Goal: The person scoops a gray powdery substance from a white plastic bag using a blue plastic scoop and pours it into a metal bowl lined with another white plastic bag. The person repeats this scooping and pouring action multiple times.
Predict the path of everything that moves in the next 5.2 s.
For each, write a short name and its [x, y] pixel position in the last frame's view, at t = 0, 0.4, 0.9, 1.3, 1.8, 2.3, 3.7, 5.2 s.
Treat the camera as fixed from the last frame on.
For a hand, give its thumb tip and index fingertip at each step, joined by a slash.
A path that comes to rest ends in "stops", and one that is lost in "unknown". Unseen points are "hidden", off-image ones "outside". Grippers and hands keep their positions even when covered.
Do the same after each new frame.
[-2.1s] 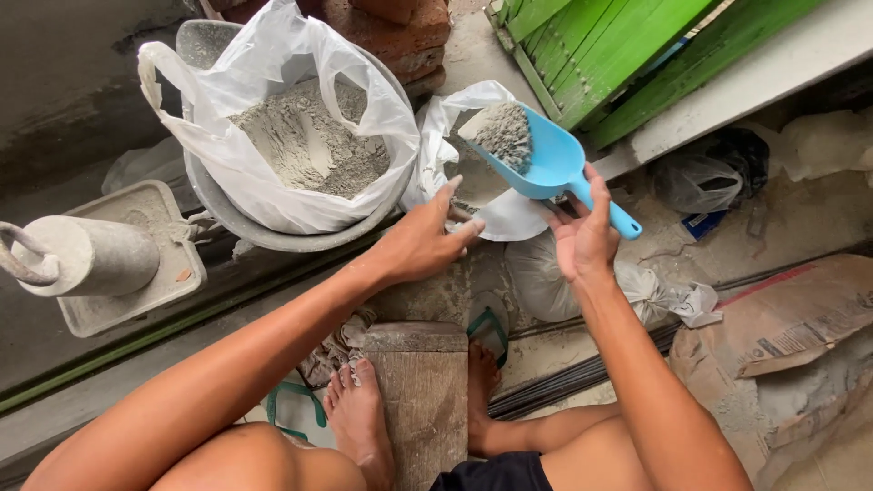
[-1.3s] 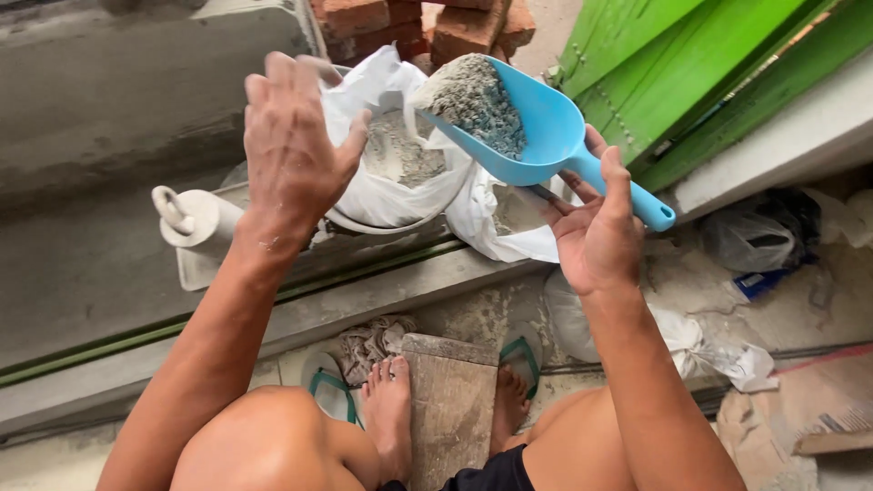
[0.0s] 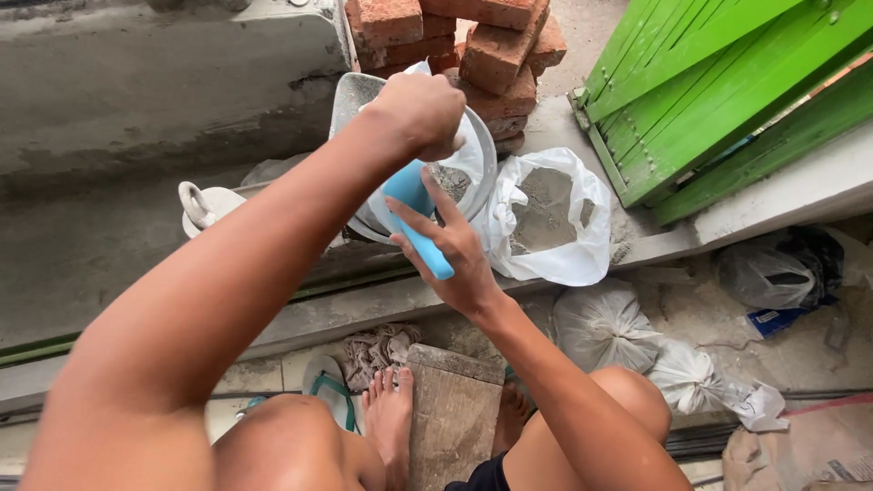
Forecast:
blue plastic scoop: [413, 205] [412, 205] [445, 194] [442, 171] [441, 148] [415, 219] [447, 164] [450, 158]
large translucent white plastic bag: [443, 170] [432, 157] [415, 168] [416, 155] [405, 158] [421, 157] [408, 162] [405, 152]
left hand: [467, 140]/[443, 124] [478, 129]/[438, 140] [506, 99]/[507, 70] [422, 141]/[373, 84] [344, 91]/[330, 83] [477, 146]/[423, 152] [399, 134]/[368, 103] [349, 104]/[349, 110]
right hand: [400, 236]/[391, 204] [405, 242]/[394, 210] [422, 199]/[449, 158] [441, 182]/[445, 139] [441, 189]/[421, 155] [453, 251]/[382, 235] [446, 190]/[452, 149] [450, 196]/[428, 175]

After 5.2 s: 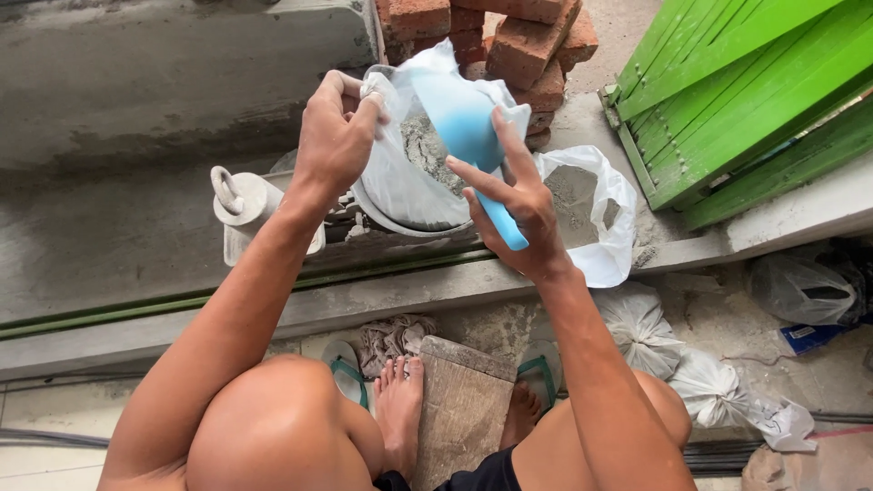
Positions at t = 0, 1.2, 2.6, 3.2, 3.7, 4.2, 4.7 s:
blue plastic scoop: [473, 150] [640, 207] [564, 211] [560, 206] [580, 211] [619, 203] [683, 193]
small white plastic bag: [584, 214] [572, 211] [585, 183] [585, 185] [588, 191] [587, 206] [582, 213]
left hand: [376, 94]/[375, 100] [529, 274]/[535, 219] [520, 276]/[525, 217] [521, 271]/[523, 211] [487, 261]/[531, 269] [497, 275]/[542, 260] [574, 201]/[563, 157]
right hand: [471, 188]/[450, 166] [678, 222]/[692, 208] [562, 223]/[563, 202] [569, 207]/[569, 194] [605, 211]/[609, 201] [674, 219]/[667, 207] [768, 228]/[755, 209]

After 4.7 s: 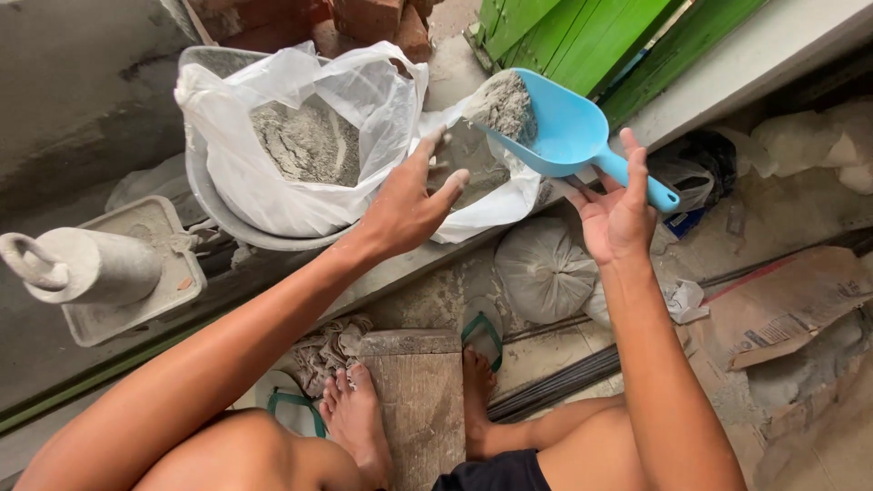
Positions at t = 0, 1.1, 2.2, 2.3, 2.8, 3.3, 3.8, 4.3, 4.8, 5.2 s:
blue plastic scoop: [566, 132] [380, 125] [330, 145] [324, 160] [316, 166] [343, 143] [527, 92] [495, 170] [496, 168] [458, 185]
large translucent white plastic bag: [303, 139] [311, 151] [291, 163] [288, 159] [279, 153] [281, 156] [283, 144] stops
left hand: [467, 172]/[444, 124] [242, 124]/[222, 134] [133, 91]/[171, 114] [146, 89]/[180, 87] [159, 86]/[187, 106] [187, 69]/[180, 131] [464, 162]/[462, 120] [454, 278]/[440, 229] [450, 293]/[426, 286] [449, 291]/[433, 254]
right hand: [644, 150]/[629, 133] [422, 122]/[432, 87] [332, 152]/[326, 95] [321, 177]/[309, 116] [334, 206]/[294, 174] [356, 165]/[353, 112] [584, 112]/[591, 79] [485, 184]/[490, 153] [484, 187]/[482, 163] [445, 199]/[444, 173]

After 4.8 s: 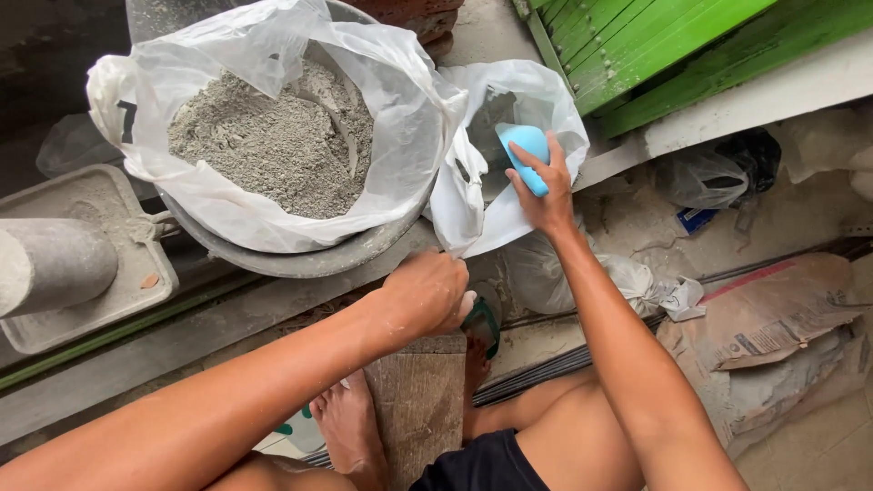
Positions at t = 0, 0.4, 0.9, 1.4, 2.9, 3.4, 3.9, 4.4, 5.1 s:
blue plastic scoop: [527, 153] [483, 172] [512, 182] [496, 166] [516, 145] [584, 158] [626, 135] [436, 144] [476, 122]
large translucent white plastic bag: [273, 134] [273, 134] [273, 134] [273, 134] [273, 134] [273, 134] [273, 134] [273, 134] [311, 156]
small white plastic bag: [502, 150] [502, 145] [507, 146] [504, 140] [502, 144] [514, 231] stops
left hand: [467, 301]/[440, 291] [462, 296]/[447, 250] [488, 292]/[471, 262] [480, 296]/[466, 267] [461, 291]/[446, 246] [508, 257]/[501, 188] [389, 118]/[336, 0] [194, 139]/outside [312, 136]/[270, 20]
right hand: [509, 173]/[511, 145] [465, 186]/[467, 155] [506, 177]/[515, 153] [472, 159]/[478, 136] [542, 152]/[546, 136] [634, 179]/[627, 161] [718, 193]/[649, 144] [495, 172]/[488, 101] [558, 165]/[535, 99]

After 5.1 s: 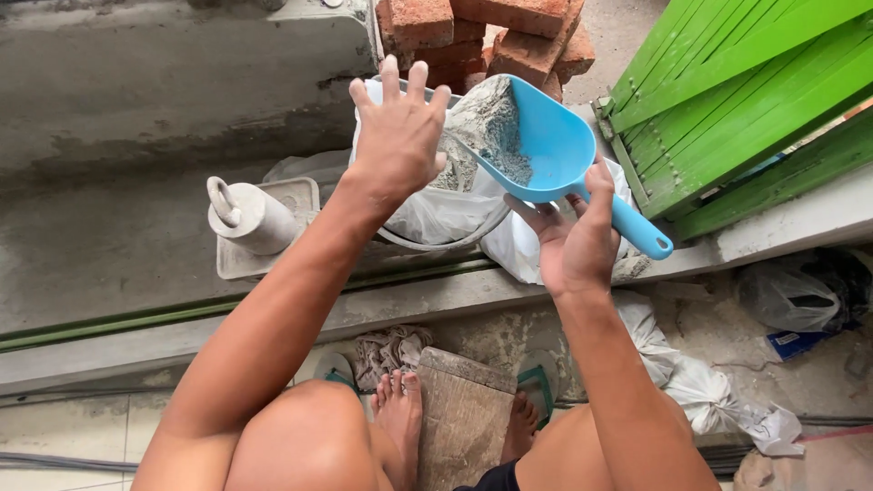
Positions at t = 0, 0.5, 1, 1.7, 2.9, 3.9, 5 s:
blue plastic scoop: [546, 150] [539, 181] [511, 178] [559, 159] [446, 165] [450, 214] [455, 179]
left hand: [442, 162]/[439, 96] [434, 112]/[428, 112] [418, 150]/[414, 76] [421, 91]/[400, 105] [332, 95]/[336, 137] [477, 171]/[500, 165] [427, 132]/[435, 71]
right hand: [592, 172]/[588, 147] [588, 189]/[568, 184] [545, 180]/[540, 163] [609, 171]/[585, 162] [457, 179]/[460, 136] [450, 251]/[438, 208] [461, 215]/[458, 166]

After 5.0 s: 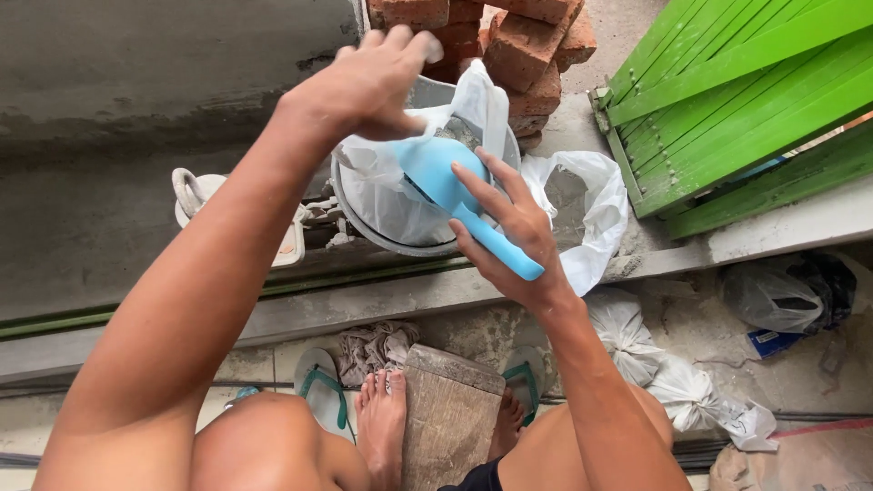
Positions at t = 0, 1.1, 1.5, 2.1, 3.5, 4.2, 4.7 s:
blue plastic scoop: [453, 184] [489, 169] [454, 184] [498, 158] [596, 232] [601, 202] [555, 203]
large translucent white plastic bag: [423, 164] [427, 164] [420, 155] [419, 155] [417, 140] stops
small white plastic bag: [573, 215] [573, 215] [573, 215] [573, 215] [577, 209] [586, 188] [592, 184]
left hand: [422, 126]/[433, 58] [416, 139]/[338, 165] [388, 105]/[359, 153] [339, 79]/[333, 132] [541, 267]/[534, 231] [538, 253]/[553, 206] [537, 255]/[557, 202]
right hand: [457, 223]/[457, 170] [490, 220]/[495, 169] [459, 223]/[446, 182] [505, 199]/[521, 144] [602, 242]/[616, 213] [588, 213]/[592, 192] [543, 205]/[544, 191]

